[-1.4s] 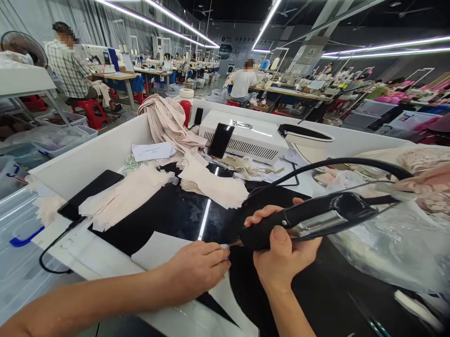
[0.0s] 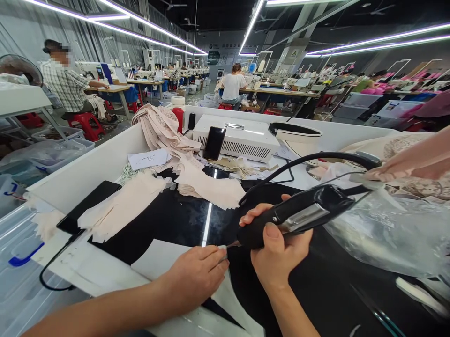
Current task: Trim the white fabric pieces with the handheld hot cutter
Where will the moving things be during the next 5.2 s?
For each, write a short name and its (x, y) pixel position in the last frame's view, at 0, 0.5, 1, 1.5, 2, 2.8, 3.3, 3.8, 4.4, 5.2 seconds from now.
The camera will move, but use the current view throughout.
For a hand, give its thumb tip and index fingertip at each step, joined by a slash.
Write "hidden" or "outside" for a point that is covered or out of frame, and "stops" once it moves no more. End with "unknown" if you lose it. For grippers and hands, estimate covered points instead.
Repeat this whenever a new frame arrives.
white fabric piece: (193, 276) (193, 276) (194, 276) (194, 276) (193, 275) (178, 254) (174, 250) stops
black handheld hot cutter: (297, 215) (294, 216) (298, 217) (294, 216) (288, 216) (326, 229) (355, 276) (343, 270) (356, 286) (347, 285)
left hand: (224, 268)/(228, 261) (223, 268)/(228, 261) (224, 268)/(228, 261) (223, 269)/(228, 261) (223, 266)/(226, 260) (201, 242)/(205, 238) (231, 302)/(228, 282) (228, 297)/(226, 281) (227, 296)/(226, 281) (216, 295)/(215, 280)
right hand: (259, 213)/(281, 200) (256, 212)/(280, 199) (261, 214)/(281, 200) (257, 213)/(278, 199) (251, 214)/(272, 199) (263, 224)/(294, 208) (289, 259)/(314, 235) (279, 258)/(303, 234) (287, 268)/(308, 242) (279, 266)/(306, 242)

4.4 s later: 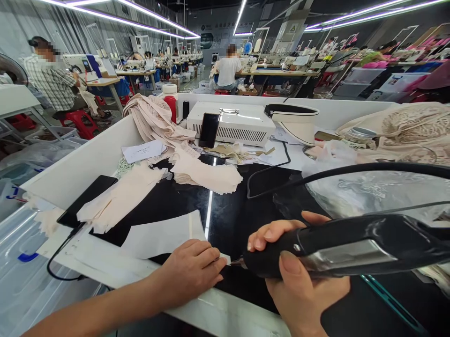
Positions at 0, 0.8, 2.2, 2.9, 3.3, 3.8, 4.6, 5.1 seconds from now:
white fabric piece: (174, 236) (175, 235) (177, 236) (176, 235) (176, 235) (176, 234) (193, 233) (184, 244)
black handheld hot cutter: (341, 249) (333, 248) (292, 220) (308, 229) (300, 234) (314, 246) (313, 206) (285, 200)
left hand: (227, 273)/(226, 260) (216, 273)/(215, 260) (214, 267)/(217, 261) (214, 268)/(215, 259) (214, 269)/(215, 259) (213, 268)/(214, 260) (188, 244)/(188, 252) (204, 241)/(213, 229)
right hand: (277, 239)/(298, 214) (269, 238)/(296, 215) (240, 213)/(268, 198) (255, 219)/(283, 204) (244, 227)/(269, 208) (261, 233)/(289, 214) (267, 197)/(292, 189) (248, 197)/(261, 196)

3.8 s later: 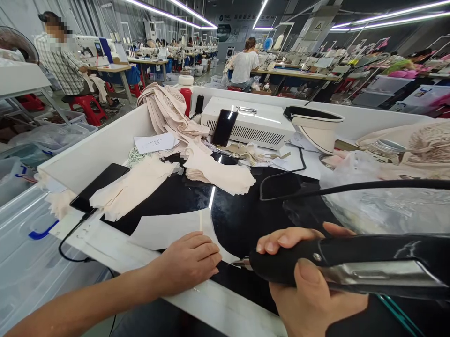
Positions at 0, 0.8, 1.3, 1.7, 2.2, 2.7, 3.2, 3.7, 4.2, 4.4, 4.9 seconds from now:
white fabric piece: (183, 229) (200, 230) (190, 240) (187, 240) (186, 242) (186, 243) (187, 243) (200, 239) (205, 241) (201, 240) (199, 243)
black handheld hot cutter: (355, 263) (346, 219) (311, 209) (293, 203) (292, 205) (293, 210) (293, 218) (313, 221) (316, 222) (318, 224) (329, 238)
left hand: (219, 267)/(220, 259) (195, 240)/(195, 248) (210, 239)/(221, 229) (205, 244)/(213, 231) (209, 242)/(215, 233) (210, 245)/(221, 234) (209, 250)/(227, 232) (206, 241)/(199, 238) (197, 233)/(208, 235) (205, 222)/(213, 222) (204, 221)/(209, 221)
right hand: (292, 242)/(321, 225) (294, 204)/(320, 199) (270, 201)/(283, 202) (259, 196)/(276, 192) (257, 199)/(274, 195) (248, 206)/(266, 199) (247, 210)/(273, 200) (263, 208)/(293, 200) (269, 213)/(289, 199) (269, 215)/(289, 201) (276, 226)/(296, 212)

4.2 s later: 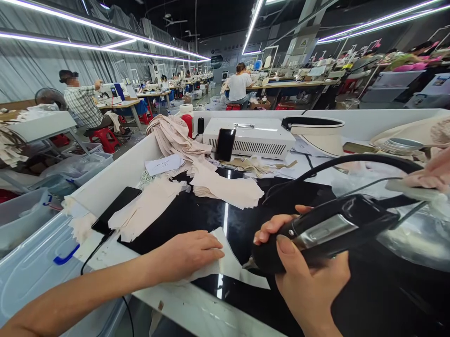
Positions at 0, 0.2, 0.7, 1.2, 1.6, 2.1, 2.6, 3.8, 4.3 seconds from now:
white fabric piece: (219, 263) (216, 263) (214, 266) (212, 268) (213, 269) (211, 270) (211, 271) (215, 273) (213, 269)
black handheld hot cutter: (320, 232) (322, 235) (334, 249) (336, 251) (327, 227) (278, 200) (276, 201) (300, 214) (291, 218)
left hand: (210, 254)/(223, 256) (218, 242)/(227, 241) (216, 241)/(222, 240) (213, 241)/(220, 241) (214, 243)/(221, 241) (213, 245)/(224, 242) (214, 245)/(223, 243) (223, 254)/(222, 256) (219, 257)/(225, 258)
right hand: (272, 226)/(293, 211) (272, 228)/(292, 213) (281, 239)/(301, 224) (279, 241)/(301, 224) (270, 217)/(293, 206) (243, 196)/(264, 189) (241, 196)/(261, 192) (259, 208)/(283, 201) (248, 212)/(272, 204)

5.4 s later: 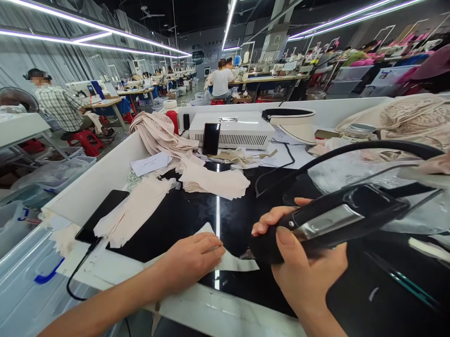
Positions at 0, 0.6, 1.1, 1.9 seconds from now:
white fabric piece: (204, 255) (196, 250) stops
black handheld hot cutter: (325, 223) (340, 240) (318, 224) (297, 214)
left hand: (218, 256)/(225, 254) (227, 271)/(230, 265) (227, 271)/(230, 268) (225, 272)/(232, 265)
right hand: (271, 216)/(291, 203) (278, 230)/(304, 217) (270, 220)/(289, 207) (250, 211)/(273, 200)

